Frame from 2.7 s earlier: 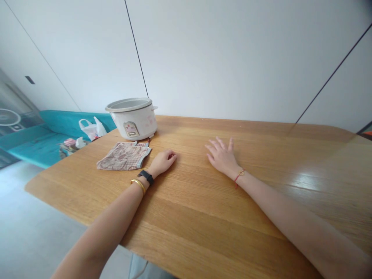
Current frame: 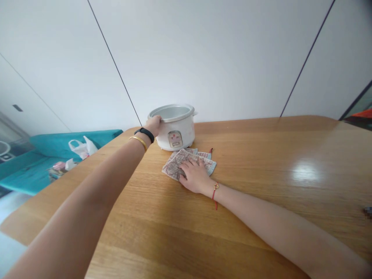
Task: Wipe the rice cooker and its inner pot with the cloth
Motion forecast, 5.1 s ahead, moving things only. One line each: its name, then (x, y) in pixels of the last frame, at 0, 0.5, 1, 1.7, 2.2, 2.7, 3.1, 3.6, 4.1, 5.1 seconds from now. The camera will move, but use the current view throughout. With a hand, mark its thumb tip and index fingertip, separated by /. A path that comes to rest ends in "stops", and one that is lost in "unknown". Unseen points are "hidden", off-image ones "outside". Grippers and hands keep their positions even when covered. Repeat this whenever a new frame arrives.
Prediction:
metal inner pot: hidden hidden (170, 106) (129, 146) (134, 161) (147, 168) (150, 161) (156, 161) (162, 164) (158, 161)
pink patterned cloth: (187, 164) (188, 163) (186, 163) (194, 166) (169, 147) (164, 163) (160, 175) (176, 146) hidden (193, 139)
right hand: (180, 174)/(180, 169) (180, 174)/(180, 169) (180, 174)/(180, 169) (187, 172)/(186, 159) (168, 159)/(162, 149) unknown

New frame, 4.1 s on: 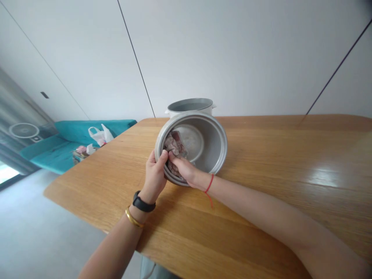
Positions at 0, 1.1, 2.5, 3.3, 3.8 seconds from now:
metal inner pot: (191, 148) (184, 145) (157, 145) (152, 136) (129, 127)
pink patterned cloth: hidden (209, 131) (170, 138) (186, 148) (177, 171)
left hand: (168, 150)/(168, 147) (163, 151)/(148, 136) (149, 146)/(158, 139) (134, 144)/(147, 136) (127, 148)/(129, 166)

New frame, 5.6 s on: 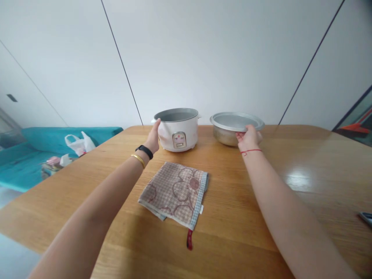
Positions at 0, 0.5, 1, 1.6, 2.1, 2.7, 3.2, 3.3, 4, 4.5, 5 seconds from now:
white rice cooker body: (177, 130) hidden hidden (163, 134) (168, 134) (168, 141) (173, 142) (175, 142) (171, 149) (171, 141) (175, 145)
metal inner pot: (235, 129) (231, 131) (227, 135) stops
pink patterned cloth: (175, 194) (175, 194) (175, 194) (179, 195) (203, 139) (195, 136) (187, 179) (172, 178) (175, 99) (169, 132) (201, 156)
right hand: (246, 127)/(250, 127) (246, 132)/(248, 132) (252, 132)/(262, 132) (172, 196)/(161, 183) (208, 142)/(202, 126) (199, 149)/(190, 139) (169, 166)/(172, 168) (161, 161)/(161, 165) (178, 121)/(172, 100) (177, 141)/(164, 132) (186, 163)/(186, 163)

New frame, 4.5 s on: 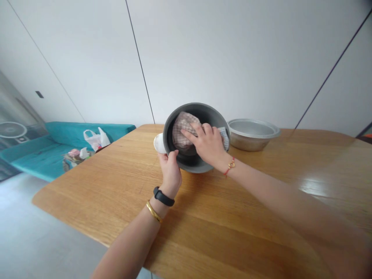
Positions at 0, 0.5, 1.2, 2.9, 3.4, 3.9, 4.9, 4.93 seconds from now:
pink patterned cloth: (189, 130) (217, 155) (221, 119) (236, 121) (223, 147) (222, 142) (195, 160) (198, 158)
left hand: (177, 150)/(168, 140) (176, 148)/(170, 140) (176, 150)/(168, 141) (176, 147)/(163, 133) (180, 140)/(165, 126) (181, 130)/(176, 131) (201, 148)/(184, 146) (201, 148)/(184, 145)
right hand: (196, 139)/(184, 130) (203, 161)/(202, 161) (201, 128)/(194, 129) (237, 130)/(234, 114) (230, 143)/(229, 140) (229, 138)/(229, 133) (199, 164)/(197, 149) (200, 162)/(199, 146)

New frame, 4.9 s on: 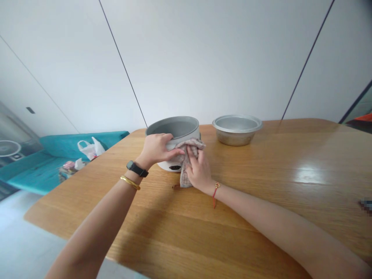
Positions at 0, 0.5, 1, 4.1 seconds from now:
white rice cooker body: (174, 141) (184, 125) (153, 102) (168, 141)
pink patterned cloth: (188, 157) hidden (174, 143) (198, 134)
left hand: (183, 148)/(168, 147) (168, 129)/(161, 139) (136, 118)/(136, 133) (139, 124)/(151, 130)
right hand: (186, 162)/(185, 146) (182, 162)/(174, 148) (171, 155)/(165, 147) (207, 125)/(204, 124)

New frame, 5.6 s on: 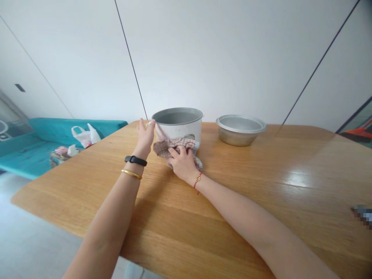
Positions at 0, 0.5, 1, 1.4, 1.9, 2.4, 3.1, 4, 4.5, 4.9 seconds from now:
white rice cooker body: (178, 132) (179, 134) (179, 134) (179, 134) (179, 134) (179, 134) (179, 134) (249, 124) (255, 121) (255, 121)
metal inner pot: (240, 129) (240, 129) (240, 129) (241, 129) (206, 74) (180, 101) (178, 115) (252, 105) (259, 104) (259, 104)
pink patterned cloth: (177, 149) (224, 165) (267, 169) (267, 169) (267, 169) (267, 169) (267, 169) (267, 169) (267, 169) hidden
left hand: (155, 120)/(152, 118) (176, 128)/(174, 125) (174, 129)/(170, 128) (175, 130)/(170, 129) (176, 133)/(170, 128) (169, 123)/(148, 110) (155, 118)/(151, 115) (144, 154)/(144, 155) stops
right hand: (171, 161)/(168, 161) (204, 161)/(209, 157) unknown

